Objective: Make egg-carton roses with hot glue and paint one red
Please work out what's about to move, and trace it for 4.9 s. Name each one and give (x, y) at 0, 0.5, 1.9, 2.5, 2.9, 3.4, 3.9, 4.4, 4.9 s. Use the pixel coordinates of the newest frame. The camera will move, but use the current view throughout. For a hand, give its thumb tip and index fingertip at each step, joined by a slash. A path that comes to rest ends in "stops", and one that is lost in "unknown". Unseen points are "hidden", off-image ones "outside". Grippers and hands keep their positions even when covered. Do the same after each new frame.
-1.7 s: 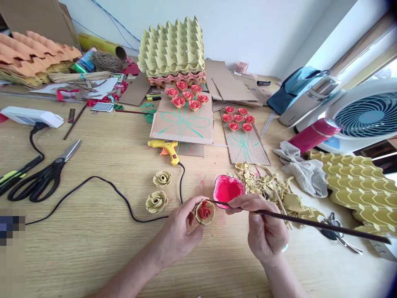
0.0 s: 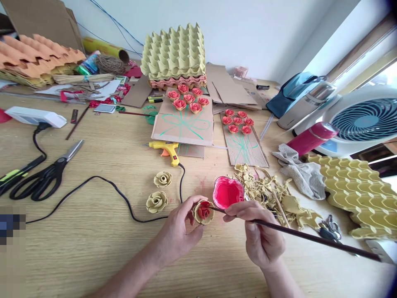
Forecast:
long dark paintbrush: (292, 232) (294, 244) (280, 220) (312, 230) (269, 201) (264, 198) (289, 211) (290, 211) (299, 215)
left hand: (203, 222)/(207, 203) (203, 223)/(206, 203) (200, 227)/(212, 205) (201, 226)/(210, 204) (202, 224)/(206, 202) (205, 223)/(204, 199) (209, 229)/(211, 209) (211, 230)/(214, 211) (211, 226)/(213, 213)
right hand: (248, 224)/(237, 220) (248, 226)/(234, 222) (247, 217)/(235, 214) (260, 216)/(251, 210) (247, 205)/(237, 205) (246, 204)/(237, 203) (262, 210)/(254, 208) (260, 211)/(252, 209) (264, 213)/(256, 212)

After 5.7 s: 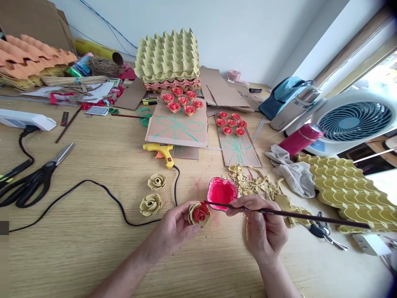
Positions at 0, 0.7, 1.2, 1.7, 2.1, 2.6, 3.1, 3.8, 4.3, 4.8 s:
partly red egg-carton rose: (199, 214) (199, 214) (199, 213) (197, 214) (197, 213) (196, 214) (192, 209) (194, 209) (196, 215) (198, 217)
long dark paintbrush: (286, 214) (283, 217) (286, 230) (291, 221) (292, 229) (284, 220) (273, 201) (254, 201) (278, 216) (269, 222)
left hand: (205, 225)/(208, 211) (206, 226)/(206, 208) (207, 227)/(204, 207) (204, 229)/(202, 207) (205, 228)/(202, 205) (204, 225)/(201, 205) (204, 223)/(200, 202) (202, 222)/(200, 202) (204, 228)/(206, 209) (206, 232)/(206, 217)
right hand: (256, 212)/(248, 210) (253, 216)/(245, 213) (247, 222)/(237, 219) (257, 216)/(249, 213) (253, 221)/(244, 217) (249, 216)/(240, 215) (247, 205)/(240, 201) (235, 206)/(224, 205) (249, 216)/(240, 214) (240, 221)/(229, 219)

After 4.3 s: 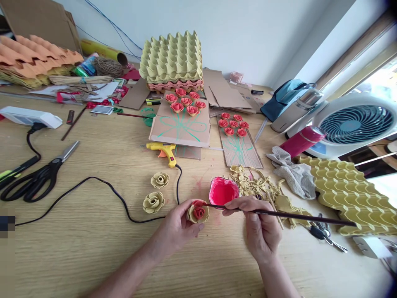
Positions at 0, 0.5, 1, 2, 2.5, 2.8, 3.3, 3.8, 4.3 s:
long dark paintbrush: (279, 214) (270, 220) (276, 217) (253, 202) (284, 205) (276, 216) (274, 216) (278, 221) (277, 227)
left hand: (206, 226)/(207, 207) (208, 229)/(208, 215) (209, 230)/(207, 218) (200, 220)/(200, 202) (202, 221)/(203, 203) (204, 227)/(207, 207) stops
right hand: (251, 214)/(242, 212) (241, 219)/(231, 216) (245, 215)/(235, 214) (237, 206)/(225, 204) (256, 206)/(248, 202) (247, 214)/(238, 211) (245, 214)/(236, 212) (246, 218)/(235, 217) (241, 219)/(232, 218)

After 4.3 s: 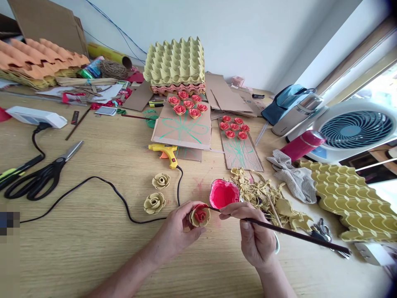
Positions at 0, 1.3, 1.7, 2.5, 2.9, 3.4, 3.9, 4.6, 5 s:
long dark paintbrush: (278, 229) (285, 252) (295, 247) (291, 232) (303, 234) (244, 256) (239, 257) (238, 256) (249, 259)
left hand: (203, 228)/(208, 210) (203, 226)/(207, 208) (203, 225)/(207, 209) (204, 225)/(205, 207) (201, 223)/(205, 206) (193, 224)/(210, 211) (194, 221)/(211, 211) (197, 222)/(210, 211) (197, 217)/(204, 204)
right hand: (241, 221)/(232, 220) (240, 232)/(234, 223) (245, 230)/(237, 222) (251, 221)/(242, 217) (259, 216)/(254, 214) (221, 219)/(211, 216) (219, 222)/(208, 223) (219, 220)/(211, 225) (228, 221)/(221, 228)

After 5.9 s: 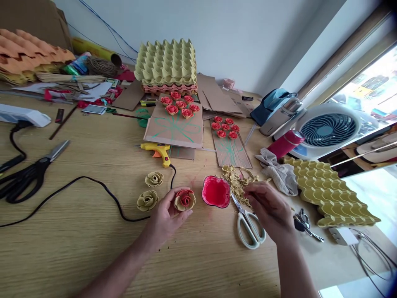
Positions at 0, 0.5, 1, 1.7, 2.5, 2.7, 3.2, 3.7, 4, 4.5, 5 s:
partly red egg-carton rose: (185, 199) (186, 200) (186, 201) (188, 204) (190, 208) (190, 208) (189, 206) (189, 207) (188, 206) (188, 206) (186, 201)
long dark paintbrush: (261, 193) (250, 191) (257, 187) (269, 207) (259, 236) (254, 237) (261, 237) (260, 240) (247, 243) (250, 246) (255, 198)
left hand: (190, 209)/(188, 192) (191, 210)/(191, 192) (192, 211)/(190, 194) (194, 214)/(193, 197) (191, 217)/(196, 199) (192, 217)/(195, 198) (192, 215)/(194, 198) (194, 217)/(195, 199) (194, 216)/(193, 198) (194, 216)/(194, 199) (194, 213)/(190, 194)
right hand: (248, 195)/(244, 192) (233, 196)/(226, 199) (236, 195)/(230, 199) (235, 205)/(223, 200) (218, 219)/(206, 213) (223, 223)/(211, 216) (227, 222)/(215, 215) (224, 225)/(213, 219) (221, 226)/(208, 221) (219, 227)/(207, 224) (233, 201)/(225, 198)

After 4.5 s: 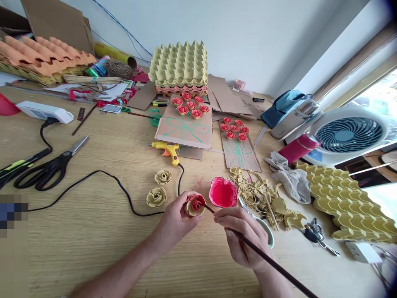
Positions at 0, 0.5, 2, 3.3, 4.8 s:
long dark paintbrush: (259, 251) (265, 202) (282, 239) (282, 228) (253, 191)
right hand: (226, 228)/(215, 225) (241, 204)/(233, 199) (237, 223)/(226, 221) (242, 219)/(231, 218) (236, 198)/(228, 200)

